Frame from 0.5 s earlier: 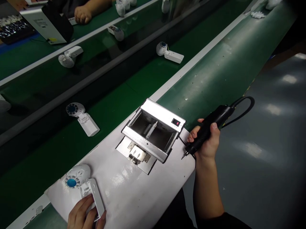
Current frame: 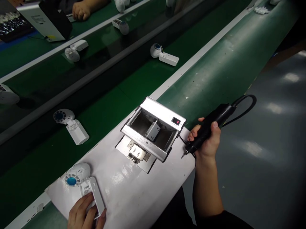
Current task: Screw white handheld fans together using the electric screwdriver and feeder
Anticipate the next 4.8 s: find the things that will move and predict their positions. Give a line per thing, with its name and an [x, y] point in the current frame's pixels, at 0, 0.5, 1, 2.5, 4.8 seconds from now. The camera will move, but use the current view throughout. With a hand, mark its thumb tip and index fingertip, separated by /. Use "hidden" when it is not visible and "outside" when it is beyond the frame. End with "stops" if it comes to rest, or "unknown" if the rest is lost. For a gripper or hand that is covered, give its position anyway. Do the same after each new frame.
black electric screwdriver: [209, 127] [209, 127] [208, 128] outside hidden

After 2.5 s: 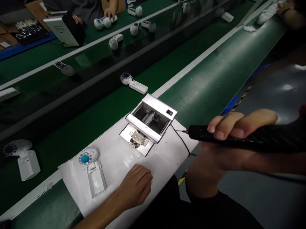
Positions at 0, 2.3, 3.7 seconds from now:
black electric screwdriver: [249, 137] [228, 129] [202, 124]
left hand: [148, 184]/[154, 186] [178, 114]/[171, 111] [153, 184]/[159, 186]

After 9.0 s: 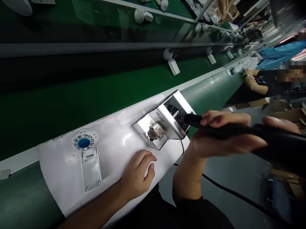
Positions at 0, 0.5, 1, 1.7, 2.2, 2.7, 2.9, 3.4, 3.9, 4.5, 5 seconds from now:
black electric screwdriver: [249, 135] [260, 188] [271, 132] [236, 113] [225, 125] [266, 150] [294, 163] [264, 146] [255, 136] [244, 134] [237, 135]
left hand: [150, 165]/[157, 163] [158, 163]/[169, 157] [153, 160]/[144, 169] [151, 157]/[144, 165] [152, 158]/[144, 165] [152, 156]/[145, 163] [152, 153]/[149, 158] [141, 153]/[133, 162] [142, 152]/[133, 164] [179, 140]/[180, 118] [162, 131]/[162, 129]
right hand: [251, 136]/[222, 120] outside/[299, 198] outside/[291, 112] [198, 113]/[219, 97] [189, 121]/[211, 106] [223, 132]/[252, 123] [281, 151]/[297, 140] [293, 145]/[273, 134] [289, 136]/[271, 127] [279, 134]/[256, 124] [272, 134]/[246, 122]

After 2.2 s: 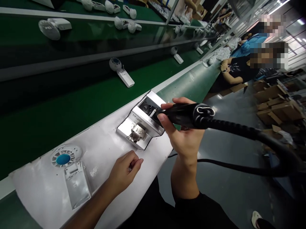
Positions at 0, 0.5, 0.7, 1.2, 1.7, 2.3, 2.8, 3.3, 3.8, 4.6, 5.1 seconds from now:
black electric screwdriver: [185, 115] [212, 132] [234, 138] [226, 127] [219, 119] [209, 120] [204, 121] [205, 126] [204, 132] [194, 131] [197, 131]
left hand: [140, 159]/[134, 168] [139, 157]/[133, 165] [138, 155]/[137, 160] [128, 157]/[121, 168] [126, 156]/[120, 170] [152, 137]/[149, 117] [134, 132]/[137, 129] [121, 134]/[119, 141] [95, 119]/[103, 118] [105, 136]/[109, 131] [96, 132]/[104, 127]
right hand: [158, 117]/[171, 100] [181, 123]/[201, 110] [223, 130]/[235, 118] [244, 122]/[231, 115] [242, 114]/[228, 109] [233, 114]/[216, 109] [228, 115]/[209, 109] [229, 119]/[211, 112] [225, 121]/[210, 117] [212, 120]/[201, 118] [214, 121]/[201, 118]

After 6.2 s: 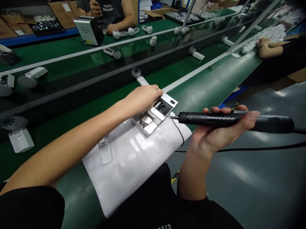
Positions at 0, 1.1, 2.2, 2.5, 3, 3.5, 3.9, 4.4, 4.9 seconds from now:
black electric screwdriver: [232, 121] [211, 105] [195, 123] [198, 124] [209, 127] [206, 125] [197, 125] [204, 129] [206, 131]
left hand: [156, 103]/[159, 102] [156, 119]/[156, 122] [132, 130]/[136, 128] [131, 123]/[135, 128] [164, 100]/[156, 101] [119, 96]/[135, 100] [113, 117]/[128, 113] [132, 80]/[152, 75] [148, 97]/[161, 90]
right hand: [264, 112]/[241, 109] [241, 96]/[217, 96] [192, 116]/[192, 113] [193, 117]/[192, 114] [206, 120]/[204, 117] [205, 119]/[202, 117] [195, 118]/[193, 116] [204, 121]/[201, 119] [199, 122]/[200, 119]

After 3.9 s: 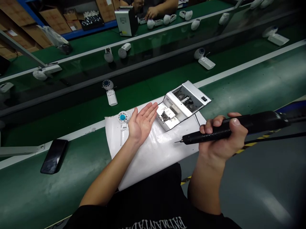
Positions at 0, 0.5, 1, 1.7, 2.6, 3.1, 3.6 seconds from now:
black electric screwdriver: [234, 128] [243, 135] [246, 137] [192, 126] [176, 123] [214, 97] [201, 105]
left hand: [138, 105]/[153, 103] [165, 68]/[189, 64] [178, 88]/[195, 82] [164, 105]/[183, 93] [137, 102]/[157, 92] [163, 112]/[163, 91] [176, 86]/[190, 75]
right hand: [233, 120]/[230, 117] [247, 125]/[241, 123] [239, 125]/[239, 122] [173, 125]/[185, 118] [160, 118]/[171, 111] [194, 93]/[206, 90] [181, 103]/[193, 98]

